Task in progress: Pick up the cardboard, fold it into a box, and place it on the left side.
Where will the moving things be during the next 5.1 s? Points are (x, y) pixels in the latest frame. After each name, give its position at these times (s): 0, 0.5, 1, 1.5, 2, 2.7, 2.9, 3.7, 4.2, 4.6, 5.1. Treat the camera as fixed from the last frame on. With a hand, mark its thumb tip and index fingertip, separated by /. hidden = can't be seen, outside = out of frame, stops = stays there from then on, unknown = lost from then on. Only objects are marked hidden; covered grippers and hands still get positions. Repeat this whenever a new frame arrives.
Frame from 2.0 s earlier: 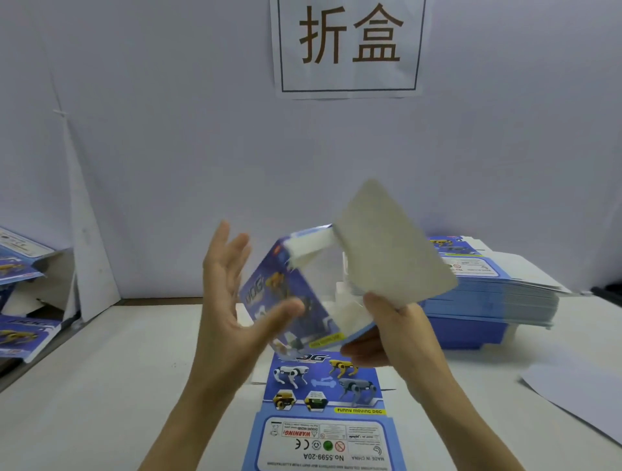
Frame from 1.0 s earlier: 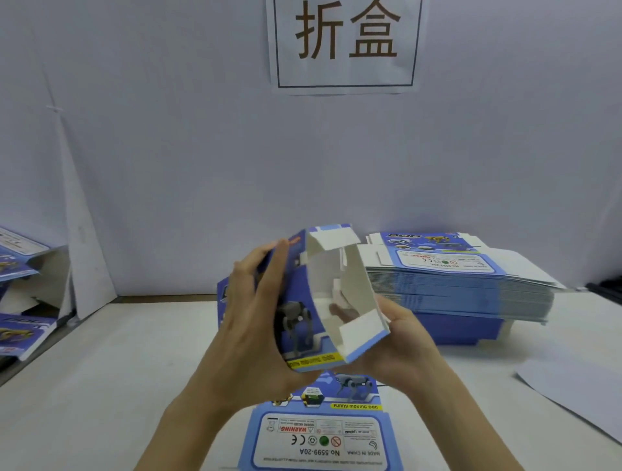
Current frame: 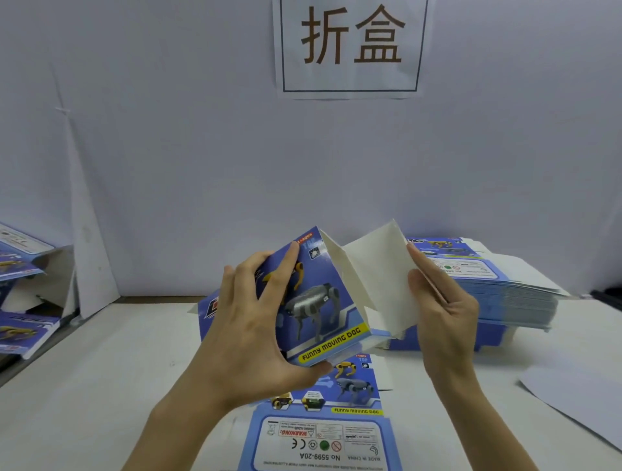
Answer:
blue toy dog cardboard box: (296, 303) (298, 296) (281, 306) (285, 307) (291, 302) (282, 307) (273, 298) (307, 257) (306, 343) (323, 351) (322, 349)
left hand: (337, 373)/(299, 243) (333, 373)/(300, 236) (326, 366)/(308, 251) (337, 360)/(310, 252) (337, 363)/(302, 247) (331, 362)/(303, 246) (317, 350)/(285, 241) (260, 275)/(201, 236) (298, 360)/(266, 269) (285, 307)/(283, 276) (290, 317)/(290, 275)
right hand: (411, 269)/(411, 243) (415, 268)/(409, 248) (422, 258)/(392, 265) (360, 274)/(349, 239) (336, 322)/(346, 236) (324, 324)/(338, 241) (314, 335)/(330, 244) (348, 315)/(373, 254) (376, 271)/(371, 268) (367, 276)/(349, 268) (369, 311)/(366, 280)

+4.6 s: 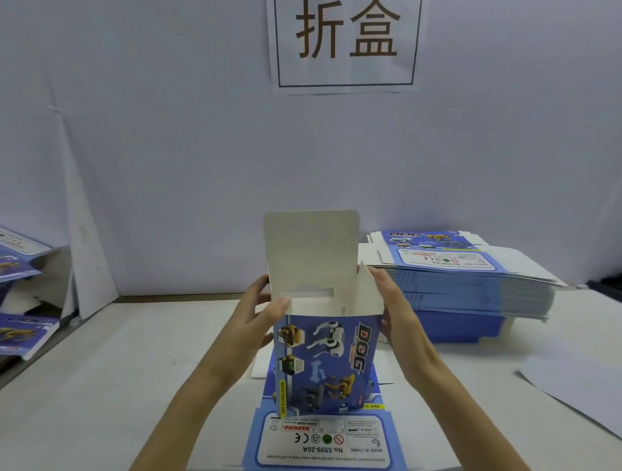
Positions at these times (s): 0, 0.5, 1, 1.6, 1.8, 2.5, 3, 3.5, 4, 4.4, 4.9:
blue toy dog cardboard box: (324, 345) (322, 343) (320, 342) (321, 341) (315, 337) (318, 341) (317, 339) (317, 338) (317, 339) (318, 338) (286, 264)
left hand: (286, 302)/(283, 272) (291, 311)/(290, 271) (288, 309)/(287, 270) (297, 347)/(273, 297) (316, 358)/(273, 299) (314, 368)/(295, 321) (314, 365)/(296, 320) (319, 365)/(294, 319) (315, 365)/(295, 319) (312, 375)/(294, 321) (267, 273)/(277, 288)
right hand: (366, 270)/(349, 262) (369, 304)/(365, 274) (378, 303)/(364, 278) (365, 322)/(365, 280) (378, 311)/(360, 285) (333, 263)/(342, 269) (329, 233)/(325, 216) (320, 213)/(318, 221) (318, 229)/(318, 231) (316, 223)/(316, 213) (317, 287)/(345, 219)

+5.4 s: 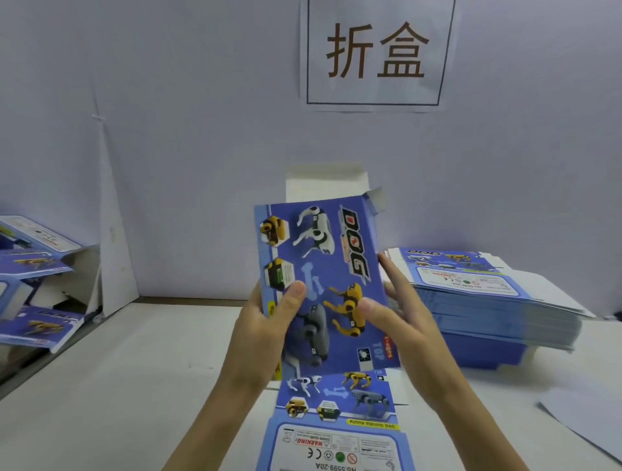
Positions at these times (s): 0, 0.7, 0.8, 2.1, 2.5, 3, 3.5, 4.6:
blue toy dog cardboard box: (324, 284) (338, 276) (329, 282) (132, 297) stops
blue toy dog cardboard box: (335, 425) (335, 425) (335, 425) (335, 425) (338, 428) (341, 430) (342, 447) (340, 301)
left hand: (304, 286)/(301, 271) (304, 290)/(320, 281) (296, 290)/(313, 285) (140, 237)/(141, 225) unknown
right hand: (359, 304)/(371, 249) (373, 309)/(379, 248) (373, 308)/(377, 249) (313, 344)/(311, 308) (343, 352)/(333, 337) (356, 354)/(348, 345) (353, 365)/(343, 358) (373, 290)/(394, 262)

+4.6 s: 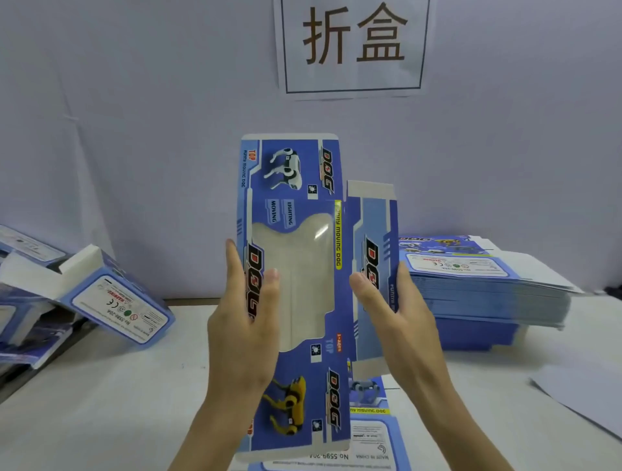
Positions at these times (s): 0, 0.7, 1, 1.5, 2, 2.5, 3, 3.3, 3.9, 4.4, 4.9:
blue toy dog cardboard box: (311, 291) (321, 298) (328, 298) (334, 296) (285, 271) (319, 288) (349, 285) (355, 295) (357, 323) (350, 292) (351, 304)
left hand: (273, 272)/(234, 232) (282, 296)/(262, 275) (283, 295)/(266, 276) (291, 288)/(256, 259) (345, 327)/(310, 259) (282, 291)/(283, 269) (325, 361)/(296, 264) (327, 367)/(306, 268) (338, 385)/(339, 287) (336, 348)/(303, 253) (326, 317)/(316, 269)
right hand: (355, 279)/(379, 249) (356, 301)/(348, 289) (365, 299)/(357, 285) (358, 292)/(354, 278) (271, 385)/(305, 265) (365, 284)/(376, 240) (425, 253)/(386, 247) (447, 265)/(392, 256) (385, 291)/(386, 271) (391, 304)/(378, 315) (394, 291)/(393, 315)

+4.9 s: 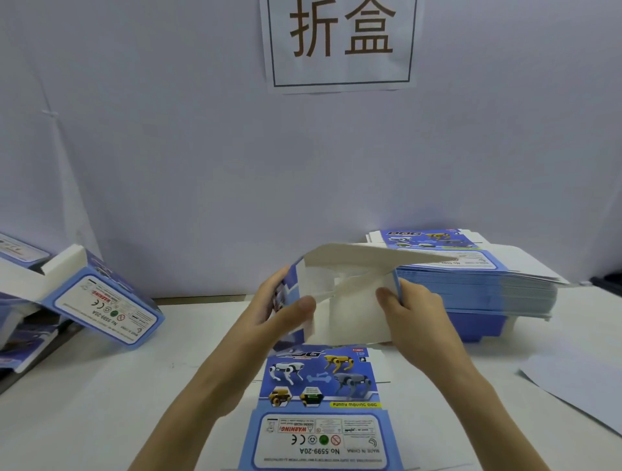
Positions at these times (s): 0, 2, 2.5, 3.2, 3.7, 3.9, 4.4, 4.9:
blue toy dog cardboard box: (338, 299) (304, 292) (287, 301) (275, 300) (278, 307) (269, 307) stops
left hand: (312, 313)/(303, 264) (320, 363)/(265, 222) (324, 373)/(288, 236) (316, 360)/(290, 236) (313, 366)/(301, 241) (315, 365)/(301, 245) (341, 358)/(304, 244) (345, 356)/(290, 239)
right hand: (383, 285)/(382, 309) (355, 290)/(342, 295) (403, 258)/(403, 228) (400, 258)/(383, 244) (419, 242)/(400, 254) (400, 252)/(377, 244) (341, 275)/(328, 232) (344, 295)/(333, 230)

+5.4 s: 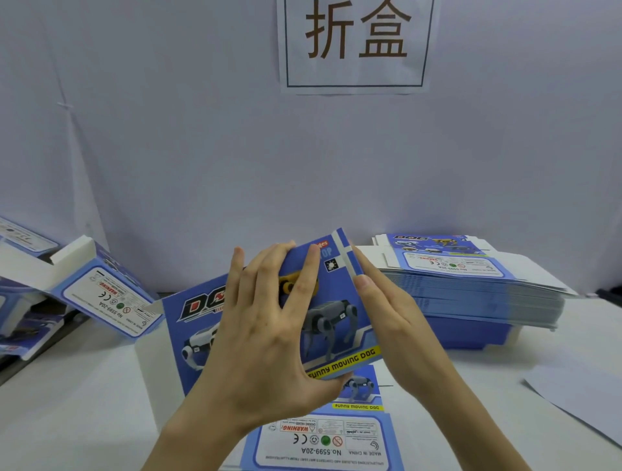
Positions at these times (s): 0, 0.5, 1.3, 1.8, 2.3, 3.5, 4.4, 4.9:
blue toy dog cardboard box: (274, 316) (276, 314) (260, 309) (328, 262) (317, 352) (318, 353) (320, 355) (318, 345)
left hand: (355, 369)/(310, 253) (357, 371)/(312, 246) (333, 354)/(292, 242) (325, 316)/(270, 217) (316, 371)/(282, 263) (294, 313)/(274, 264) (312, 385)/(287, 329) (306, 384)/(291, 340)
right hand: (351, 273)/(336, 241) (338, 297)/(340, 225) (303, 333)/(321, 243) (365, 310)/(395, 230) (375, 271)/(355, 267) (376, 329)/(369, 290) (375, 306)/(375, 272) (318, 226)/(332, 236)

